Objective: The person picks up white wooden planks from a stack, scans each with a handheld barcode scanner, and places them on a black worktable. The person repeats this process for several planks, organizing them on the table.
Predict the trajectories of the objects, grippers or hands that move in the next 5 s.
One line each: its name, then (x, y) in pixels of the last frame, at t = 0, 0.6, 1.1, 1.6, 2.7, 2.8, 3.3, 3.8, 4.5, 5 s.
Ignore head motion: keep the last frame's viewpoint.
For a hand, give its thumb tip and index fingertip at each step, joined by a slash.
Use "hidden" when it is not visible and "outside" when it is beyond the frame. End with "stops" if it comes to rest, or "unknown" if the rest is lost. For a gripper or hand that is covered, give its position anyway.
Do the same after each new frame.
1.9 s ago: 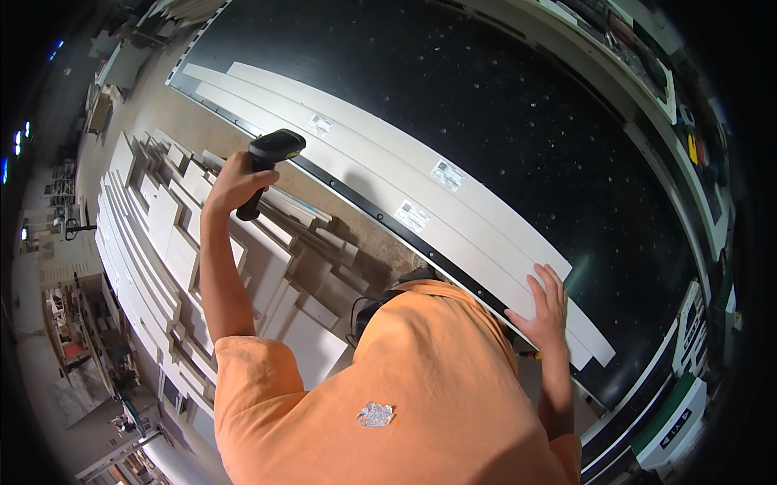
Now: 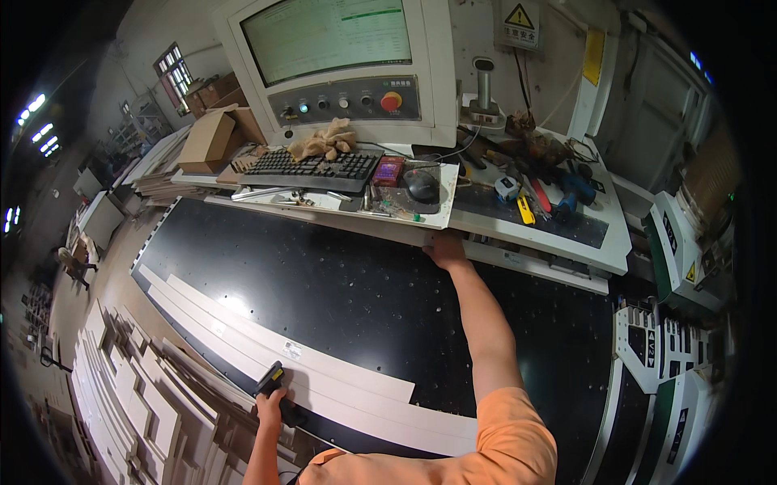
black handheld barcode scanner: (274, 386) (285, 384) (292, 370) (269, 377) (251, 375) (250, 375) (252, 372) (261, 371) hidden hidden
long white plank with drilled holes: (431, 242) (419, 294) (395, 408) (384, 401) (348, 403) (343, 403) (343, 406) (380, 393) outside outside
medium white plank with label: (279, 341) (279, 341) (279, 341) (298, 321) (479, 252) (482, 252) (477, 251) hidden hidden hidden
left hand: (281, 389)/(284, 392) (291, 386)/(295, 389) (297, 373)/(301, 366) (274, 378)/(271, 377) (259, 373)/(261, 373) (258, 373)/(260, 372) (258, 374)/(261, 375) (265, 371)/(266, 368) unknown
right hand: (424, 250)/(434, 235) (420, 309)/(427, 290) (390, 435)/(392, 408) (359, 352)/(361, 326) (477, 262)/(506, 261) (486, 262)/(512, 263) (537, 285)/(543, 286) (536, 295)/(542, 288) outside outside

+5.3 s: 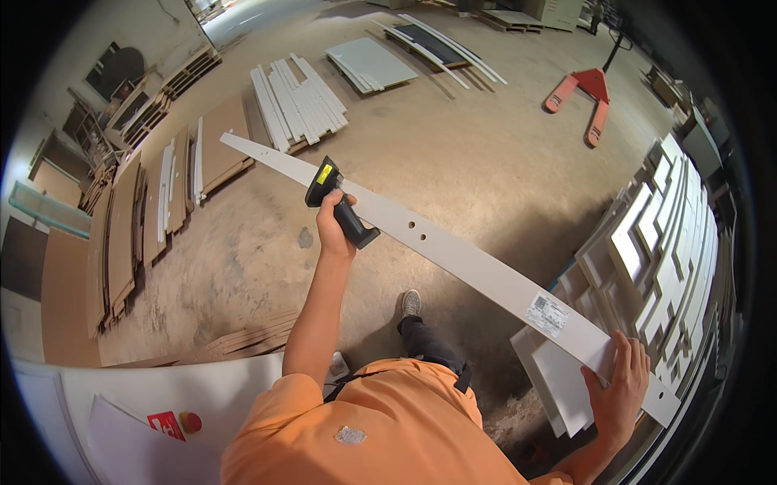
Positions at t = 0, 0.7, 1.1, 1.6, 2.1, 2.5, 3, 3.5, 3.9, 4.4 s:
black handheld barcode scanner: (331, 194) (272, 168) (298, 125) (228, 173) (248, 165) (259, 158) (318, 182) (414, 313) (482, 321) (574, 327)
long white plank with drilled holes: (418, 230) (320, 187) (302, 119) (295, 108) (273, 107) (276, 108) (276, 108) hidden hidden hidden
left hand: (336, 190)/(347, 193) (274, 163)/(279, 167) (301, 123)/(305, 128) (230, 170)/(234, 174) (251, 161)/(255, 166) (262, 156)/(265, 164) (311, 188)/(306, 191) (398, 304)/(404, 297) (434, 348)/(440, 349) (567, 311)/(567, 311)
right hand: (592, 378)/(619, 337) (453, 190)/(464, 177) (350, 152)/(360, 141) (318, 134)/(327, 127) (276, 130)/(280, 128) (312, 161)/(318, 161) (377, 232)/(388, 237) (363, 198)/(368, 204) (484, 294)/(486, 304) (663, 327)/(683, 346)

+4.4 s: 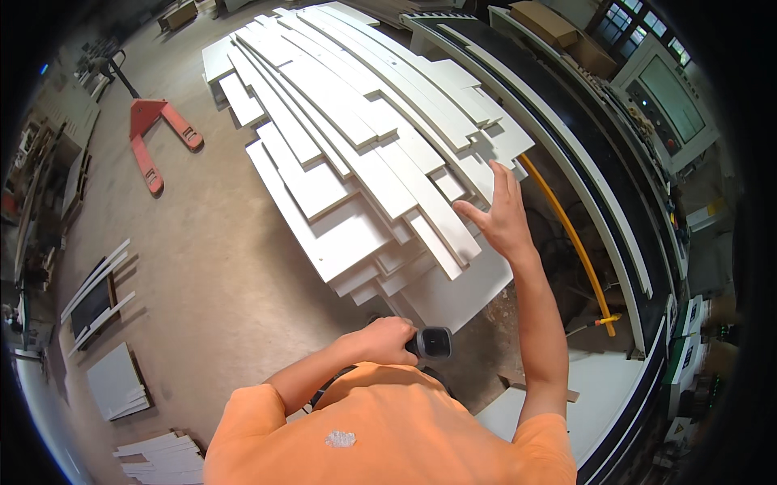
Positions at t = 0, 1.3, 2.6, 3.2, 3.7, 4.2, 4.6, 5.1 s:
black handheld barcode scanner: (427, 343) (379, 276) (553, 320) (583, 221) (572, 184) (576, 177) (588, 179) (603, 210)
longest white plank with label: (578, 143) (578, 143) (578, 143) (578, 143) (578, 143) (577, 191) (588, 195) (586, 193)
long white plank with label: (572, 148) (572, 148) (572, 148) (572, 148) (572, 148) (564, 200) (575, 201) (573, 198)
medium white plank with label: (370, 103) (374, 129) (524, 238) (595, 240) (594, 211) (598, 212) (611, 214) (614, 210)
short white plank with label: (425, 200) (399, 196) (591, 298) (595, 214) (589, 168) (605, 167) (617, 176) (637, 197)
left hand: (411, 360)/(407, 346) (377, 299)/(382, 279) (559, 341)/(561, 312) (587, 230)/(582, 230) (578, 192)/(573, 192) (582, 184)/(576, 184) (592, 186)/(588, 188) (608, 216)/(601, 222)
right hand: (458, 203)/(493, 162) (445, 277)/(472, 220) (549, 377)/(564, 353) (601, 334)/(612, 320) (623, 283)/(627, 269) (616, 244)/(623, 236) (623, 245)/(630, 238) (625, 241)/(630, 238)

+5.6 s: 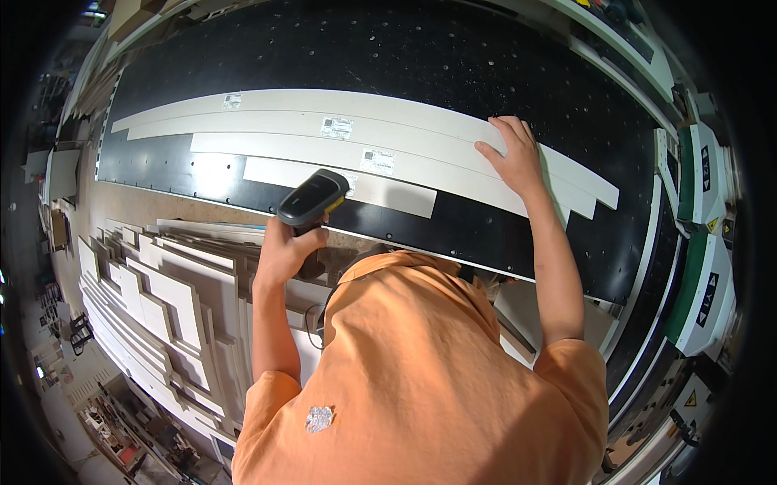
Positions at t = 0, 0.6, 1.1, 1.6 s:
black handheld barcode scanner: (311, 204) (332, 214) (267, 228) (313, 168)
longest white plank with label: (362, 105) (359, 105) (355, 106) (343, 108)
short white plank with label: (345, 184) (345, 184) (345, 184) (278, 183)
left hand: (323, 230)/(322, 221) (342, 241)/(334, 238) (276, 249)/(270, 251) (328, 171)/(331, 172)

